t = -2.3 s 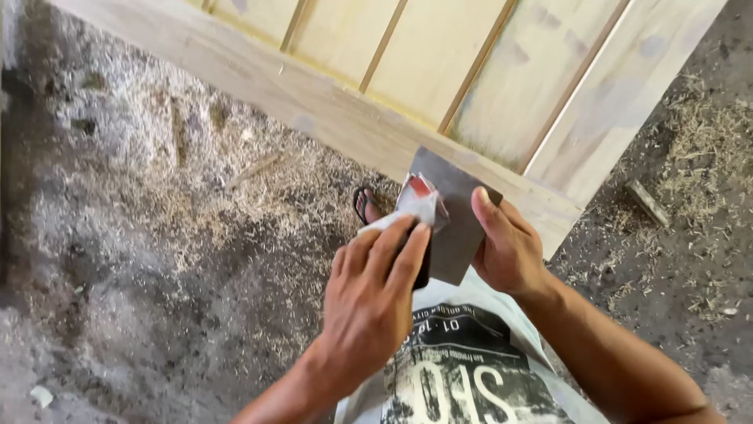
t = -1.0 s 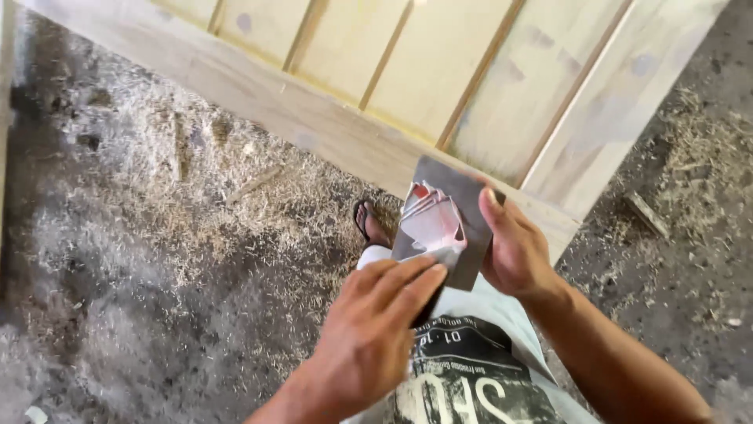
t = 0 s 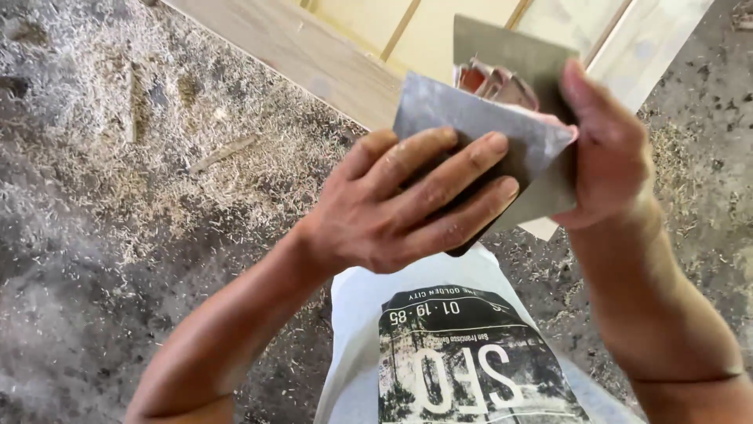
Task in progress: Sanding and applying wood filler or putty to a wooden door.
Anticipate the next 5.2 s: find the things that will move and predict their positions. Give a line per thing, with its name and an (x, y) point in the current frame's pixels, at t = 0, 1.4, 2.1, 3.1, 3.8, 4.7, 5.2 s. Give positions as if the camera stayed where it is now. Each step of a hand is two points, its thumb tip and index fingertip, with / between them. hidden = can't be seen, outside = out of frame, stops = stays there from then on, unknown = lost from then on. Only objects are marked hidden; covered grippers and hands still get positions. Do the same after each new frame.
large rectangular metal scraper: (518, 88) (437, 195) (452, 205) (563, 242) (514, 221) (524, 197) (522, 194)
small dark metal scraper: (476, 153) (380, 185) (389, 174) (414, 148) (472, 180) (534, 199) (532, 193)
left hand: (477, 213)/(503, 190) (361, 168)/(372, 155) (372, 215)/(390, 158) (416, 162)/(430, 144) (468, 179)/(477, 154) (519, 240)/(559, 186) (522, 232)/(554, 179)
right hand: (578, 65)/(496, 95) (431, 134)/(413, 157) (475, 150)/(431, 159) (592, 235)/(575, 225) (550, 204)/(521, 195) (539, 215)/(524, 184) (537, 214)/(523, 182)

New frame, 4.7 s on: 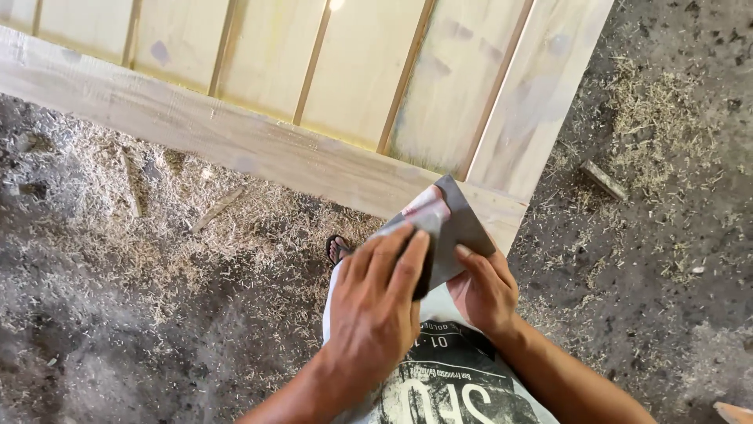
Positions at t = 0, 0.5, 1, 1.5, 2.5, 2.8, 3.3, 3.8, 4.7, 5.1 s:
large rectangular metal scraper: (447, 230) (444, 227) (442, 226) (434, 214) (427, 224) (422, 215) (472, 268) (464, 322) (393, 235) (411, 218)
small dark metal scraper: (412, 245) (405, 240) (402, 232) (410, 239) (420, 255) (426, 253) (464, 313) (365, 304) (347, 207) (338, 211)
left hand: (416, 288)/(425, 230) (412, 281)/(416, 225) (409, 274)/(410, 220) (415, 284)/(423, 231) (416, 292)/(432, 242) (419, 296)/(434, 247) (456, 339)/(482, 309) (370, 323)/(381, 311) (332, 196)/(349, 173) (322, 204)/(347, 183)
right hand: (465, 247)/(448, 215) (463, 247)/(445, 213) (459, 247)/(441, 215) (464, 241)/(446, 213) (457, 247)/(441, 219) (457, 250)/(441, 227) (512, 244)/(466, 237) (520, 288)/(482, 274) (408, 179)/(374, 195) (444, 161)/(399, 175)

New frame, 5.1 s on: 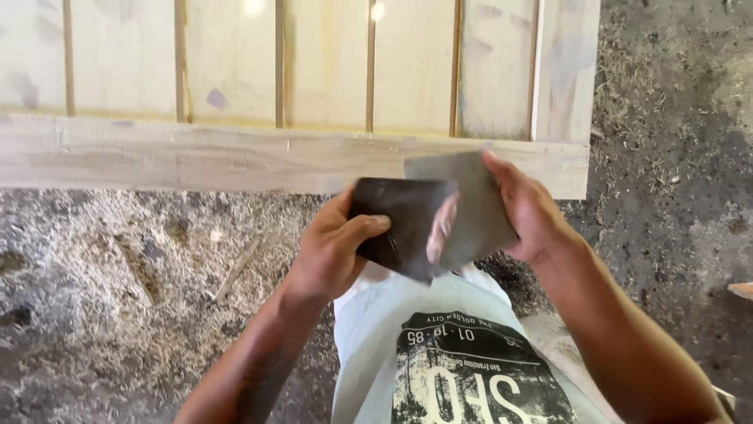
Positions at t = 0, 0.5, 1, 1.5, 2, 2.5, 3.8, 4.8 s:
large rectangular metal scraper: (465, 210) (532, 240) (558, 217) (476, 190) (470, 188) (489, 195) (579, 242) (499, 259)
small dark metal scraper: (402, 224) (538, 244) (448, 201) (491, 202) (491, 201) (521, 216) (512, 183) (515, 227)
left hand: (389, 223)/(401, 198) (523, 284)/(567, 271) (436, 223)/(446, 182) (482, 242)/(509, 191) (480, 236)/(501, 177) (497, 252)/(530, 193) (504, 173)/(506, 158) (504, 227)/(518, 202)
right hand: (480, 152)/(440, 177) (553, 216)/(514, 215) (597, 224)/(572, 195) (502, 228)/(499, 195) (494, 220)/(494, 200) (523, 218)/(512, 180) (602, 197)/(564, 193) (523, 241)/(490, 235)

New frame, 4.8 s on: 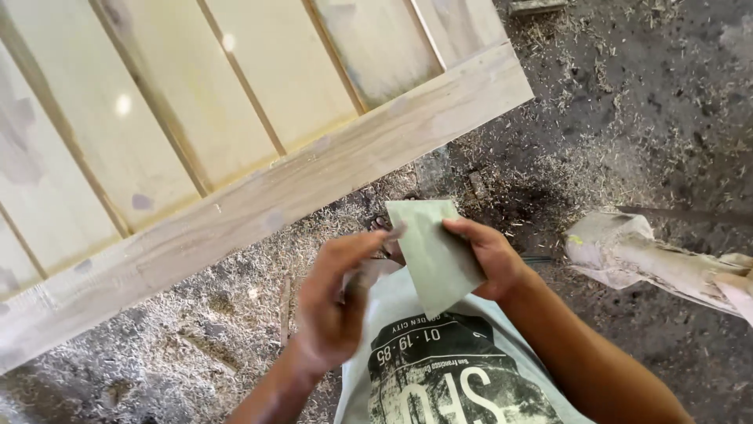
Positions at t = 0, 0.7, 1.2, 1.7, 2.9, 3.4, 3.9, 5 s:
large rectangular metal scraper: (434, 253) (482, 263) (487, 271) (495, 290) (482, 334) (476, 325) (474, 341) (477, 328)
small dark metal scraper: (371, 261) (431, 258) (452, 253) (404, 193) (396, 158) (362, 200) (403, 118) (373, 227)
left hand: (355, 273)/(363, 231) (440, 292)/(456, 282) (440, 285)/(473, 270) (399, 190)/(426, 199) (383, 152)/(399, 160) (343, 201)/(368, 208) (391, 113)/(410, 121) (359, 225)/(383, 229)
right hand: (450, 219)/(416, 230) (494, 233)/(468, 215) (508, 252)/(488, 240) (517, 278)/(495, 258) (500, 323)/(482, 307) (492, 316)/(477, 303) (489, 332)/(473, 316) (495, 318)/(482, 303)

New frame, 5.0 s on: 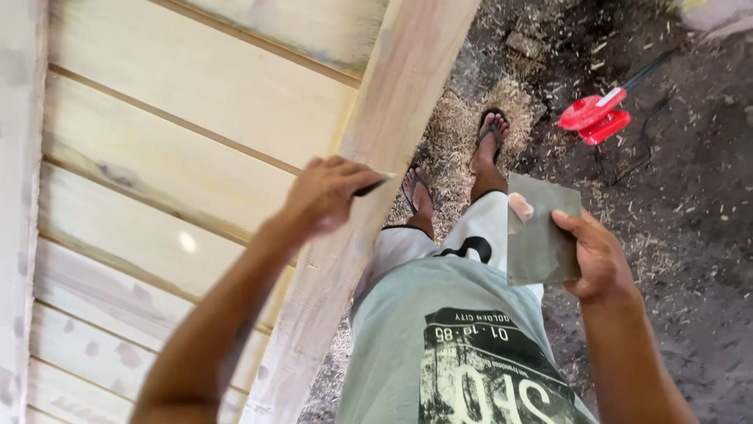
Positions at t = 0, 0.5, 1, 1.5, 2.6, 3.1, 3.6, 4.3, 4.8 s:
large rectangular metal scraper: (542, 231) (583, 206) (583, 237) (428, 318) (418, 263) (464, 239) (463, 242) (454, 241) (448, 245)
small dark metal scraper: (368, 184) (503, 318) (387, 366) outside (208, 292) (216, 276) (270, 291) (237, 284) (226, 290)
left hand: (352, 190)/(379, 180) (499, 348)/(540, 371) (401, 375)/(404, 391) outside (213, 314)/(213, 278) (218, 297)/(216, 267) (268, 306)/(266, 282) (249, 293)/(235, 274) (231, 302)/(220, 279)
right hand: (561, 213)/(542, 198) (628, 211)/(585, 200) (604, 204)/(552, 193) (405, 309)/(373, 262) (405, 248)/(389, 219) (455, 222)/(433, 194) (448, 227)/(430, 200) (438, 223)/(422, 202) (435, 228)/(420, 207)

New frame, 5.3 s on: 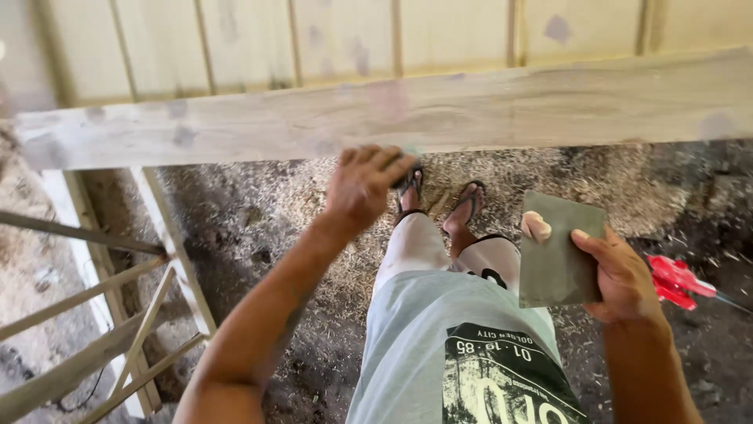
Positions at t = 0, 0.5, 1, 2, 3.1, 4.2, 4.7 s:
large rectangular metal scraper: (561, 250) (500, 233) (516, 228) (528, 268) (534, 279) (506, 243) (593, 263)
small dark metal scraper: (398, 167) (414, 234) (338, 172) (377, 133) (384, 135) (427, 224) (365, 159)
left hand: (382, 172)/(413, 156) (404, 266)/(445, 251) (325, 175)/(361, 167) (366, 139)/(393, 140) (366, 142)/(394, 145) (423, 264)/(443, 244) (353, 166)/(376, 167)
right hand: (583, 232)/(566, 214) (512, 205)/(496, 197) (534, 204)/(511, 188) (549, 249)/(535, 233) (553, 260)/(537, 242) (526, 226)/(500, 199) (621, 250)/(593, 216)

